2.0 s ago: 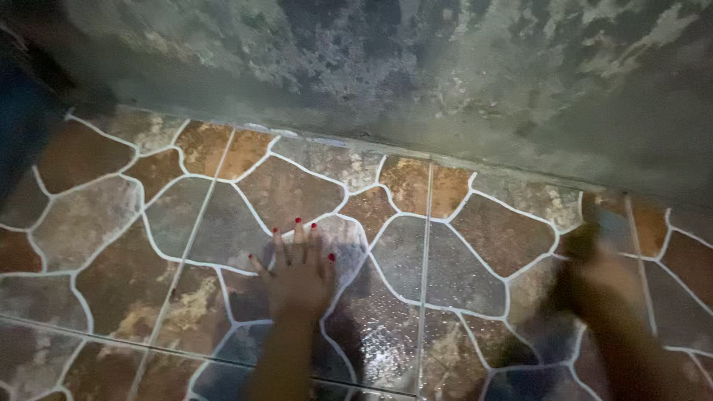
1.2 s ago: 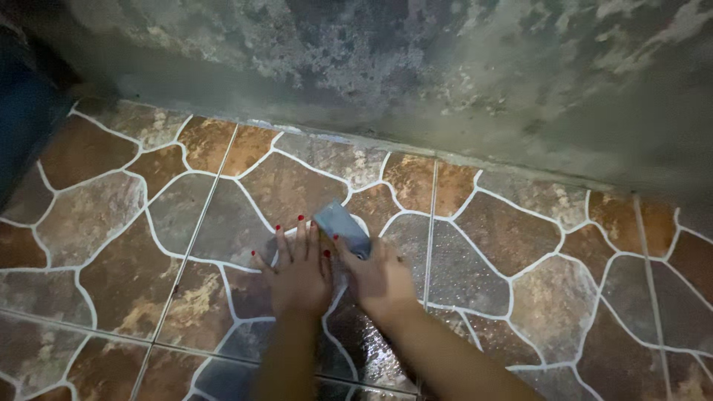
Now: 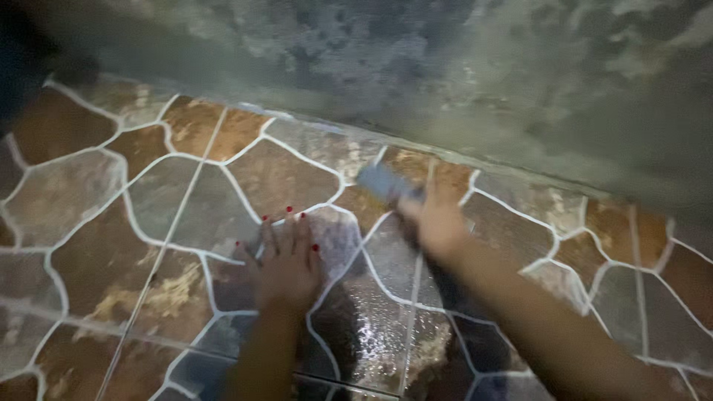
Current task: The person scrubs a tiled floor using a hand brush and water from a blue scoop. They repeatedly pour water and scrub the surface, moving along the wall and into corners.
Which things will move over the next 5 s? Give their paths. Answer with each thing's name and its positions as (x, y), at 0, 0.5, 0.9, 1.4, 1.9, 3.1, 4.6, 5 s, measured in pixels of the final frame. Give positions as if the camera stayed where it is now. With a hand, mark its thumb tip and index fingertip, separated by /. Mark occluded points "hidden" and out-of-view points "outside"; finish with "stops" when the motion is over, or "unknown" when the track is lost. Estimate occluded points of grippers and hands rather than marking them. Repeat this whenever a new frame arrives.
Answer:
grey scrub brush with yellow bristles: (408, 203) (381, 265) (399, 301) (461, 196) (487, 362) (550, 399) (591, 248) (604, 234)
left hand: (314, 249)/(300, 214) (308, 250)/(298, 216) (307, 249)/(298, 216) (310, 250)/(300, 216) (310, 249)/(301, 218) (467, 303)/(459, 267) stops
right hand: (412, 212)/(402, 203) (381, 279)/(385, 263) (388, 312)/(391, 293) (451, 210)/(454, 195) (484, 385)/(472, 362) outside (590, 269)/(585, 243) (610, 257)/(603, 238)

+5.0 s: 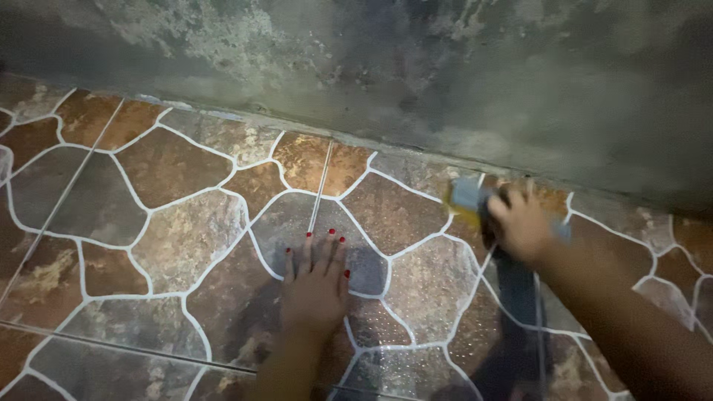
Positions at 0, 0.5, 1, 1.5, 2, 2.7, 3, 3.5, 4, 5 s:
grey scrub brush with yellow bristles: (497, 209) (555, 374) (567, 212) (604, 360) (617, 282) outside (574, 240) (375, 284) (500, 300) (215, 315)
left hand: (343, 276)/(339, 242) (358, 271)/(349, 238) (437, 279)/(429, 244) (437, 278)/(430, 243) (437, 278)/(432, 241) (440, 277)/(433, 240) (435, 275)/(429, 238) (265, 270)/(257, 232) outside (183, 274)/(197, 231)
right hand: (503, 231)/(497, 213) outside/(540, 366) (561, 227)/(559, 208) (609, 379)/(595, 350) (618, 311)/(612, 282) (680, 298)/(710, 280) (565, 268)/(576, 228) (386, 336)/(375, 300) (473, 309)/(493, 296) (184, 344)/(182, 288)

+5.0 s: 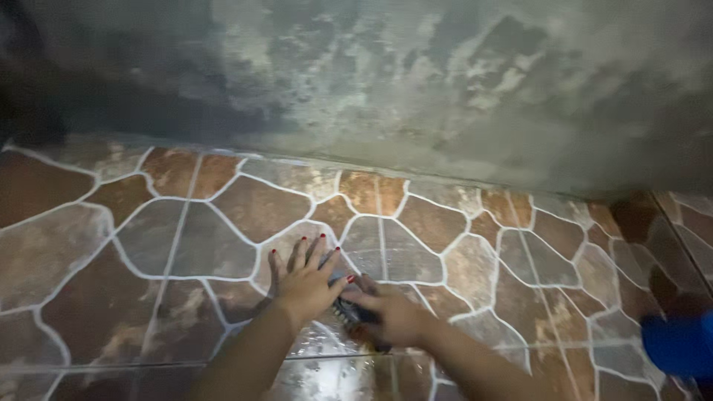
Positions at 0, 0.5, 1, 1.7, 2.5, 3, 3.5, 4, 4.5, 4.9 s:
grey scrub brush with yellow bristles: (359, 312) (383, 299) (383, 299) (383, 299) (383, 299) (377, 305) (380, 303) (364, 280) (345, 284) (254, 287)
blue plastic water scoop: (680, 344) outside (694, 349) (604, 294) (475, 264) (449, 275) stops
left hand: (345, 281)/(335, 250) (494, 335)/(484, 289) (610, 344)/(590, 300) (493, 289)/(475, 241) (354, 271)/(348, 227) (330, 293)/(341, 251) (340, 328)/(362, 285) (337, 315)/(346, 274) (316, 324)/(327, 282) (212, 314)/(233, 281)
right hand: (360, 331)/(346, 291) (672, 362)/(682, 342) (687, 369)/(701, 359) (602, 303)/(597, 303) (464, 280)/(463, 276) (438, 286)/(436, 285) (454, 248)/(448, 254) (431, 174)/(420, 171) (358, 315)/(345, 278) (247, 320)/(260, 286)

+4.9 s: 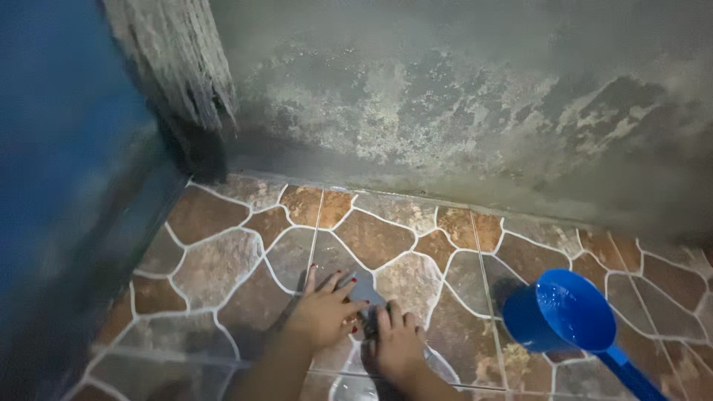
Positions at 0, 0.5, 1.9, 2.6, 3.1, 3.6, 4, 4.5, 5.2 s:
grey scrub brush with yellow bristles: (369, 312) (387, 321) (408, 221) (464, 257) (281, 281) (471, 301) (271, 377) (478, 269) (339, 208)
left hand: (357, 331)/(369, 304) (363, 306)/(364, 292) (292, 255)/(283, 225) (244, 267)/(240, 239) (238, 270)/(243, 246) (239, 267)/(243, 243) (246, 257)/(243, 244) (317, 306)/(315, 277) (317, 304)/(307, 266)
right hand: (373, 341)/(383, 311) (371, 340)/(374, 308) (388, 226)/(392, 222) (432, 266)/(444, 244) (284, 301)/(270, 278) (441, 313)/(450, 298) (273, 378)/(252, 357) (454, 274)/(471, 263) (336, 214)/(331, 213)

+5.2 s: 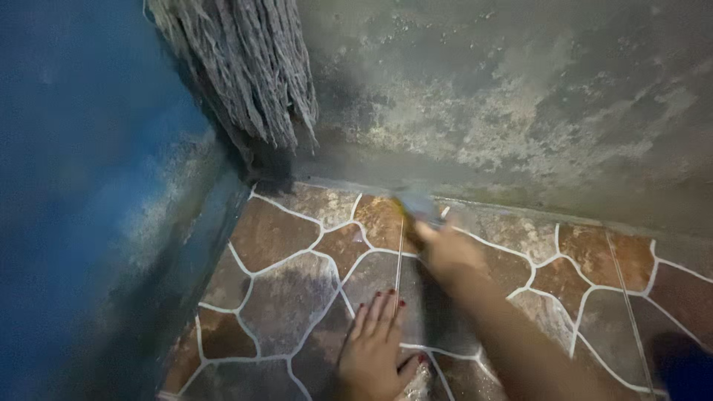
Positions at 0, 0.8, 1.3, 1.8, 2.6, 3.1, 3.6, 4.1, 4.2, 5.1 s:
grey scrub brush with yellow bristles: (426, 222) (363, 241) (354, 200) (391, 227) (259, 221) (288, 219) (302, 192) (302, 276) (351, 257) (294, 268)
left hand: (412, 360)/(397, 308) (383, 329)/(364, 294) (281, 319)/(259, 289) (276, 318)/(257, 291) (273, 318)/(251, 291) (267, 320)/(248, 291) (267, 321)/(249, 293) (265, 323)/(252, 300) (264, 325)/(252, 302) (263, 318)/(250, 292)
right hand: (432, 240)/(422, 235) (378, 268)/(365, 253) (351, 223)/(358, 208) (397, 257)/(393, 237) (278, 251)/(266, 235) (304, 250)/(296, 231) (315, 217)/(302, 198) (318, 304)/(309, 283) (356, 290)/(354, 273) (314, 303)/(304, 281)

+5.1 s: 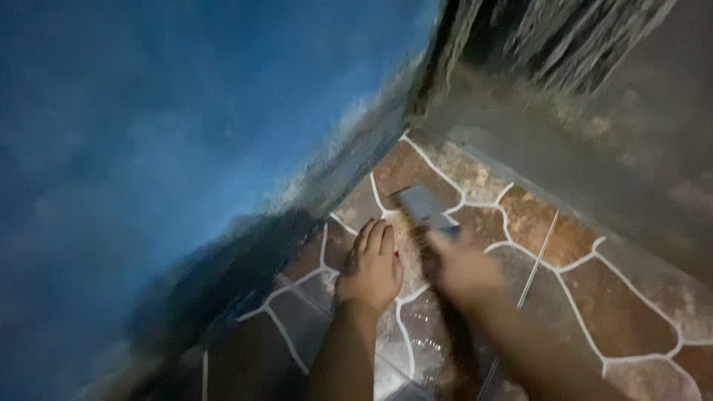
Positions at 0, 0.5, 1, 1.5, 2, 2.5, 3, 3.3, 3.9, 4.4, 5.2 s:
grey scrub brush with yellow bristles: (432, 223) (681, 342) (409, 297) (537, 227) (449, 291) (441, 156) (424, 147) (429, 144) (345, 315) (584, 267) (466, 171)
left hand: (395, 255)/(388, 225) (395, 253)/(388, 222) (375, 245)/(375, 216) (388, 253)/(388, 216) (380, 252)/(382, 211) (386, 251)/(382, 207) (386, 253)/(373, 201) (377, 250)/(365, 198) (335, 285)/(334, 237) (377, 305)/(363, 259) (385, 304)/(364, 258)
right hand: (441, 264)/(435, 240) (628, 330)/(650, 323) (412, 342)/(401, 307) (534, 249)/(531, 239) (459, 326)/(429, 294) (435, 173)/(435, 171) (430, 171)/(424, 158) (422, 168)/(419, 154) (346, 348)/(323, 336) (551, 288)/(574, 279) (472, 197)/(461, 175)

